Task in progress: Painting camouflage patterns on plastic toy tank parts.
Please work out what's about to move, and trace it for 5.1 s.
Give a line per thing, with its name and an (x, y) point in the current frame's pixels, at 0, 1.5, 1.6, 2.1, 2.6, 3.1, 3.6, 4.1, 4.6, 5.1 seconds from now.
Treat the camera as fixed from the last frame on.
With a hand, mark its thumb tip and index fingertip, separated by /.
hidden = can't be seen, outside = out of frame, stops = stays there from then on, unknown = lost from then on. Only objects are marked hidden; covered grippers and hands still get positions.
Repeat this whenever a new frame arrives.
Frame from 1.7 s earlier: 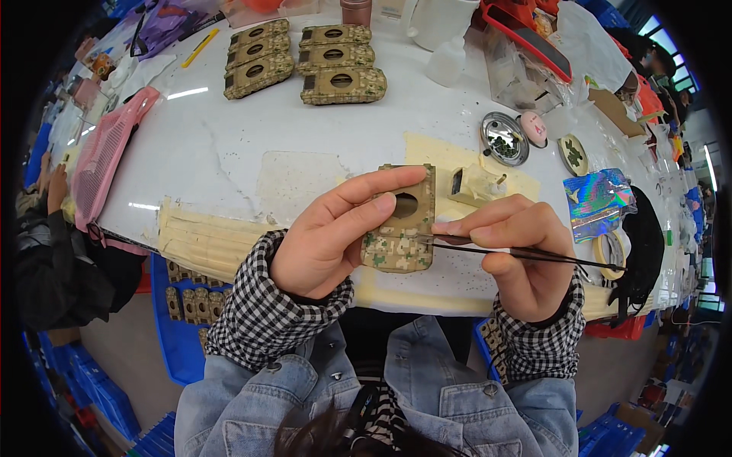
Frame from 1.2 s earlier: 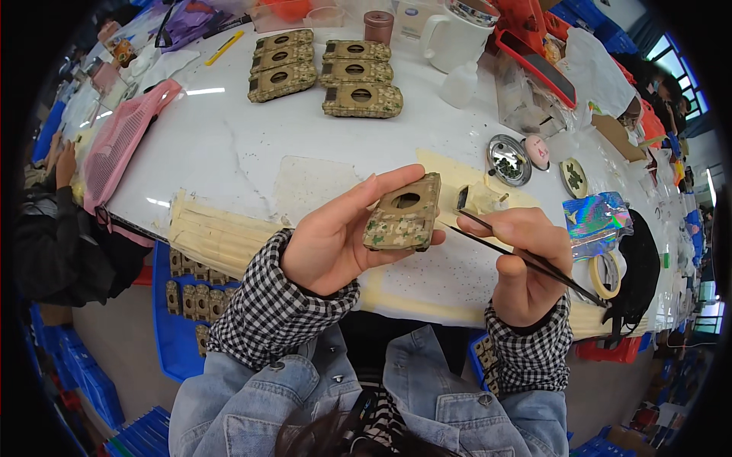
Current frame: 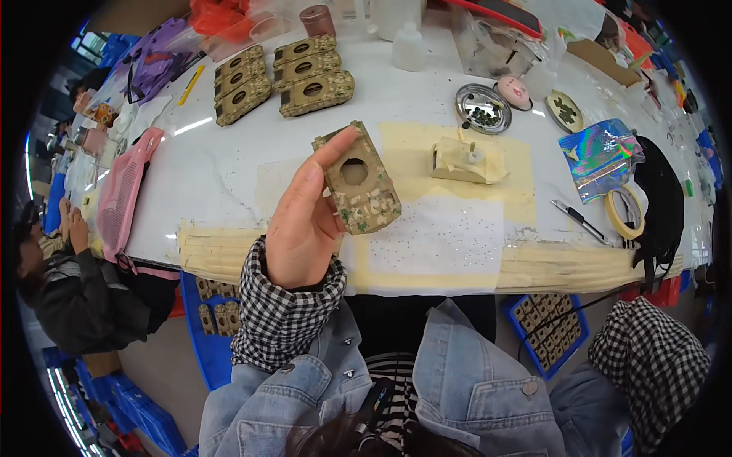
camouflage toy tank hull: (357, 179) (247, 192) (233, 190) (221, 171) (219, 177) stops
camouflage toy tank hull: (317, 94) (317, 94) (317, 94) (317, 94) (317, 94) (334, 79) (431, 164) (395, 111) (362, 97) (370, 106)
black tweezers: hidden hidden hidden (681, 341) (684, 331) (672, 243) (523, 168) (548, 160) (513, 155) (526, 157)
left hand: (312, 160)/(353, 137) (230, 203)/(203, 182) (219, 203)/(193, 189) (217, 184)/(196, 179) (272, 148)/(262, 120) (332, 109)/(323, 86) (416, 195)/(442, 103) (379, 132)/(402, 83) (325, 85)/(369, 76) (332, 94)/(377, 86)

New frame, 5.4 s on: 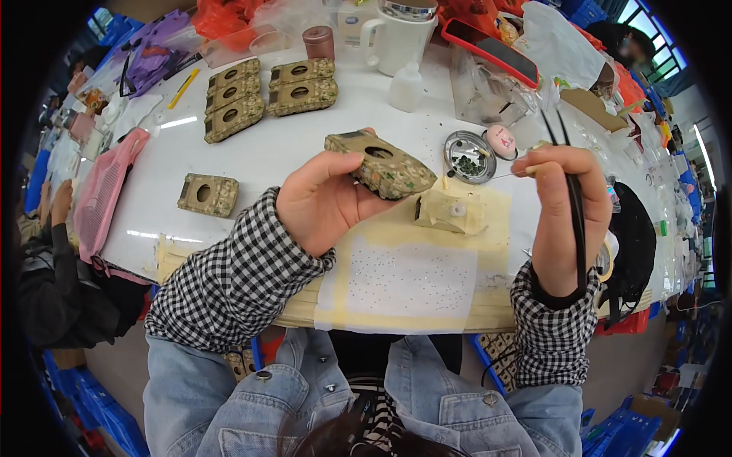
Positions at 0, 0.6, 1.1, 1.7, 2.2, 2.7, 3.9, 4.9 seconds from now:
camouflage toy tank hull: (380, 162) (399, 193) (399, 194) (399, 193) (381, 171) (375, 162) (374, 159) hidden
black tweezers: (572, 197) (515, 204) (510, 209) (512, 207) (521, 223) (500, 222) (456, 283) (453, 283)
thin needle-tipped applicator stick: (517, 173) (462, 185) (458, 194) (459, 194) (483, 199) (464, 203) (471, 208) (471, 208)
left hand: (349, 150)/(386, 135) (377, 181)/(400, 153) (378, 181)/(401, 154) (377, 182)/(400, 153) (351, 159)/(381, 140) (345, 146)/(380, 136) (353, 153)/(387, 131) unknown
right hand: (533, 171)/(529, 158) (476, 179)/(468, 175) (468, 193)/(466, 184) (471, 193)/(466, 183) (490, 199)/(499, 192) (472, 203)/(480, 196) (419, 293)/(423, 285) (418, 294)/(422, 286)

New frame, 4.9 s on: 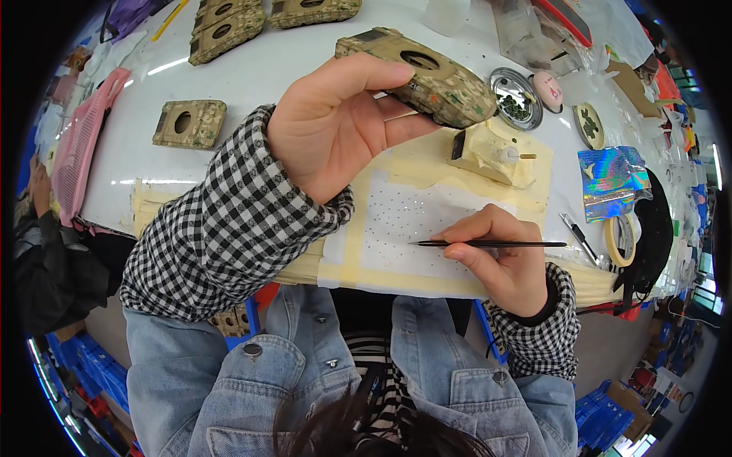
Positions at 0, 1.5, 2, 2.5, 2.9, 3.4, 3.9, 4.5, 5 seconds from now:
black tweezers: (489, 243) (589, 201) (585, 200) (585, 201) (584, 201) (584, 206) (582, 229) (584, 219) (585, 217)
right hand: (447, 252)/(451, 242) (539, 176)/(542, 164) (535, 178)/(538, 161) (534, 180)/(540, 162) (535, 181)/(541, 162) (529, 192)/(544, 170) (518, 225)/(545, 199) (542, 208)/(544, 198) (543, 207)/(546, 194)

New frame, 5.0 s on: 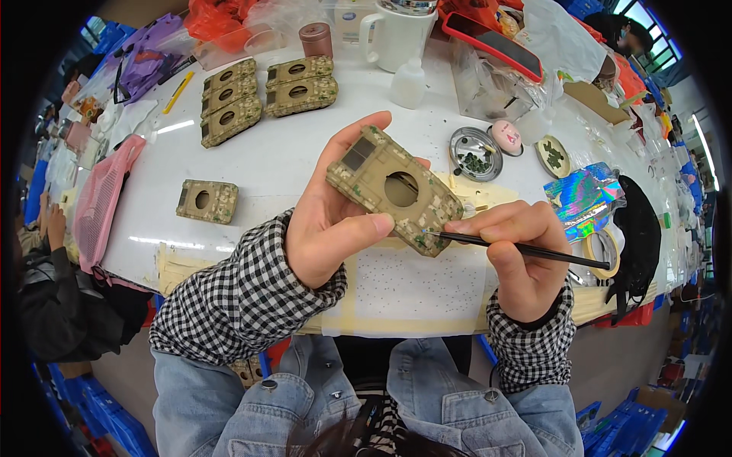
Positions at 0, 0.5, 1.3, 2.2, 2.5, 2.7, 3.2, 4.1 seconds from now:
right hand: (483, 249)/(487, 237) (479, 247)/(486, 238) (468, 249)/(480, 234) (462, 251)/(476, 234) (463, 249)/(477, 233) (468, 248)/(481, 231) (464, 244)/(476, 228) (464, 243)/(476, 227)

